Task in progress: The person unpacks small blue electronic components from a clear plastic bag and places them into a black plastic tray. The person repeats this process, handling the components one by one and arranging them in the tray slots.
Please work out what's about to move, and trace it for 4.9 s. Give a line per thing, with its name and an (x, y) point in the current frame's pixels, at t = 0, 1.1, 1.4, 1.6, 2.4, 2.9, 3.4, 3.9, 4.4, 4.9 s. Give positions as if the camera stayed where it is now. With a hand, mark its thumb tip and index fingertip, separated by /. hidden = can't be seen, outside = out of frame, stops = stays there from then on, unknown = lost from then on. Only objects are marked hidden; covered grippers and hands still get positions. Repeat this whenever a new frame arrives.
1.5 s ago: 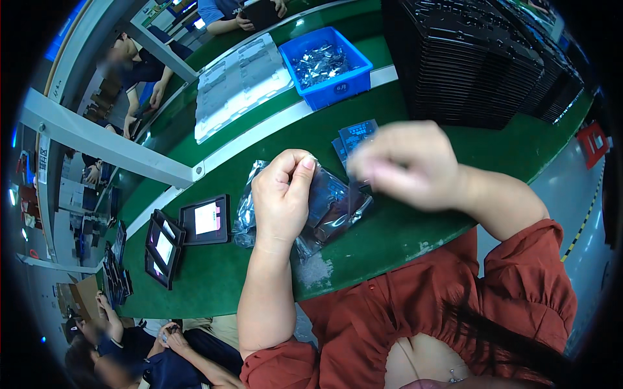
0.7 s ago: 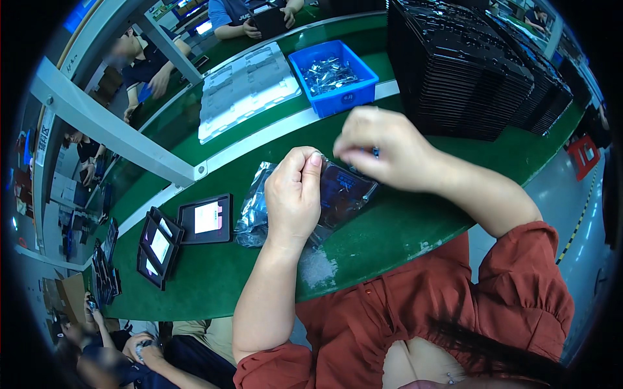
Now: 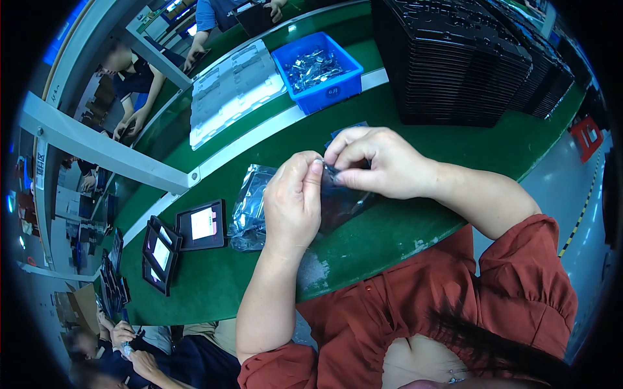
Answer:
silvery anti-static bag: (338, 201) (335, 200) (335, 202) (337, 206) (264, 201) (259, 198) stops
silvery anti-static bag: hidden hidden hidden hidden (146, 270) (146, 270) (147, 262) (155, 223) (345, 214) (344, 242)
blue electronic component: (336, 191) (333, 187) (338, 191) (339, 192) (353, 140) stops
blue electronic component: hidden hidden hidden hidden hidden hidden hidden hidden (347, 214) (344, 235)
left hand: (315, 161)/(316, 161) (312, 161)/(312, 158) (320, 163)/(318, 160) (325, 163)/(324, 158) (237, 160)/(234, 161) (152, 209)/(143, 203) (141, 271)/(134, 273) (123, 188)/(130, 180) (333, 182)/(331, 179) (339, 196)/(337, 202)
right hand: (341, 180)/(341, 175) (348, 167)/(343, 161) (349, 180)/(346, 172) (347, 179)/(345, 175) (346, 117)/(349, 104) (362, 162)/(346, 132) (356, 179)/(342, 156) (344, 176)/(332, 157) (344, 187)/(349, 186) (359, 208)/(369, 198)

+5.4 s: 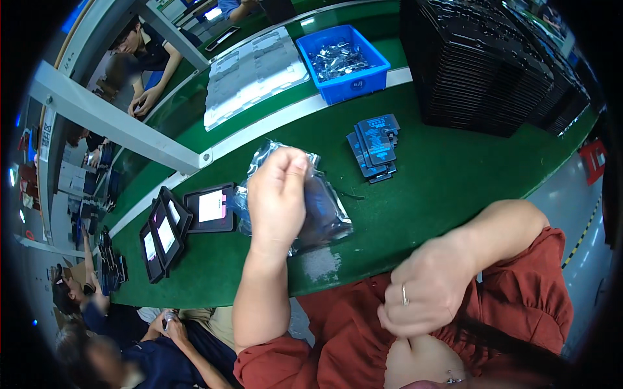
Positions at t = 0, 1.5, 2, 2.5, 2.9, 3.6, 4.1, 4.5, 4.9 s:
silvery anti-static bag: (317, 210) (364, 183) (364, 184) (361, 189) (362, 204) (361, 190) (271, 180) (277, 190) (289, 198)
blue electronic component: (317, 209) hidden hidden (357, 179) (361, 191) (351, 162) (372, 140) (371, 147) (366, 152)
left hand: (300, 158)/(306, 167) (354, 182)/(357, 151) (355, 185)/(362, 165) (359, 193)/(354, 190) (360, 188)/(356, 185) (341, 174)/(335, 152) (256, 163)/(250, 150) (283, 193)/(238, 165) (292, 206)/(248, 163)
right hand: (400, 313)/(410, 303) (355, 154)/(358, 172) (354, 153)/(360, 170) (358, 159)/(366, 159) (362, 167)/(365, 164) (364, 139)/(369, 145) (366, 112)/(376, 121) (376, 178)/(357, 115) (375, 172)/(350, 125)

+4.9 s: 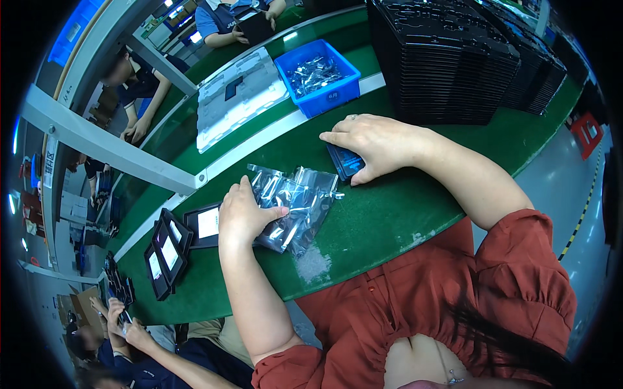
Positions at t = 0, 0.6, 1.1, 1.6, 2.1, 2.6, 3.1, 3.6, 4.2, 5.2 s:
silvery anti-static bag: (278, 208) (268, 209) (264, 205) (263, 205) (262, 209) (263, 206) (263, 205) (263, 204) (263, 206) (268, 206)
blue electronic component: (346, 159) (362, 117) (432, 0) (471, 3) (480, 24) (474, 24) (475, 23) (483, 30) outside outside
left hand: (283, 216)/(239, 180) (258, 207)/(252, 199) stops
right hand: (356, 176)/(328, 135) (374, 140)/(323, 85) (437, 30)/outside (482, 29)/outside (488, 49)/(454, 11) (484, 49)/(450, 10) (487, 51)/(457, 18) (491, 58)/(470, 24) (448, 8)/outside outside

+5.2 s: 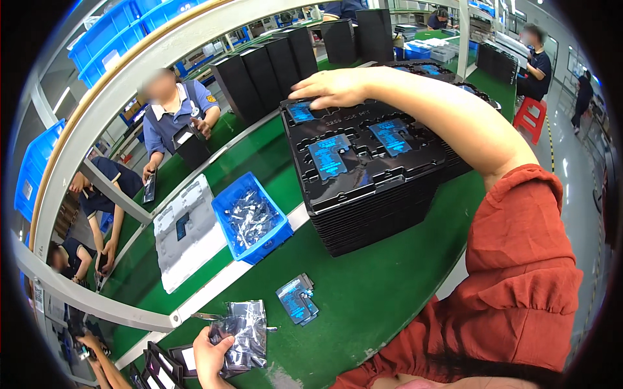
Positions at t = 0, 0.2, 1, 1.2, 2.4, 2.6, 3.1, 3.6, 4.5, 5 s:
blue electronic component: (302, 111) hidden hidden hidden (319, 107) (314, 110) (310, 114) stops
right hand: (312, 109)/(291, 97) (301, 132)/(286, 119) (303, 120)/(292, 114) (295, 116)/(290, 112) (304, 102)/(306, 95) (321, 119)/(323, 105) (302, 116)/(322, 108) (306, 125)/(303, 105) (364, 102)/(348, 102) (363, 94)/(348, 85)

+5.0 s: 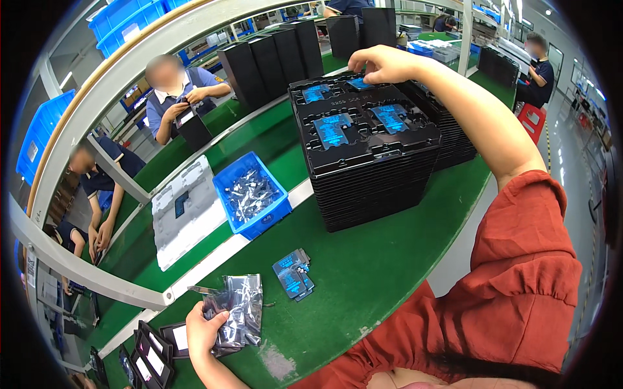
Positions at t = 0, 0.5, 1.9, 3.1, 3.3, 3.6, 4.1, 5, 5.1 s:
blue electronic component: (316, 92) (316, 92) (316, 92) (398, 60) (399, 61) (399, 61) hidden hidden hidden
blue electronic component: (332, 129) (332, 129) (332, 129) (426, 82) (426, 83) (426, 83) hidden hidden hidden
blue electronic component: (390, 118) (390, 118) (390, 118) (460, 83) (461, 85) (461, 85) hidden hidden hidden
blue electronic component: (359, 83) (358, 85) (361, 84) (430, 61) (430, 61) (430, 61) hidden hidden hidden
stack of blue electronic components: (293, 274) (293, 274) (293, 274) (293, 274) (293, 274) (293, 274) (296, 278) (305, 297) (303, 279)
black plastic slotted tray: (358, 116) (358, 116) (362, 116) (444, 75) (444, 76) (434, 78) stops
right hand: (368, 80)/(355, 72) (368, 96)/(358, 83) (409, 115)/(417, 112) (474, 84)/(468, 81) (474, 88)/(469, 83) (481, 79)/(480, 74) (314, 291)/(284, 261) (320, 297)/(274, 266) (321, 283)/(269, 248)

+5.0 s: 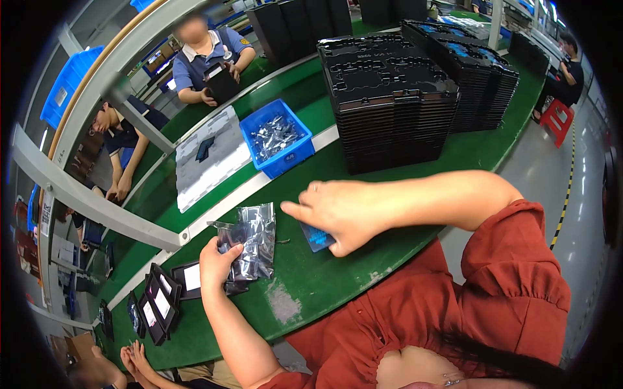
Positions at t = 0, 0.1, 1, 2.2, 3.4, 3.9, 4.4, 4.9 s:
silvery anti-static bag: (135, 314) (135, 314) (135, 314) (135, 314) (134, 308) (100, 286) (260, 294) (347, 254)
stack of blue electronic components: (318, 234) (318, 212) (409, 62) hidden hidden hidden hidden hidden
left hand: (238, 248)/(229, 244) (238, 250)/(229, 245) (236, 250)/(196, 226) (219, 242)/(202, 224) (142, 319)/(136, 317) (96, 310)/(92, 311) (202, 286)/(196, 290) (300, 245)/(302, 247)
right hand: (334, 236)/(292, 199) (336, 217)/(288, 176) (427, 81)/(379, 43) (357, 90)/(341, 77) unknown

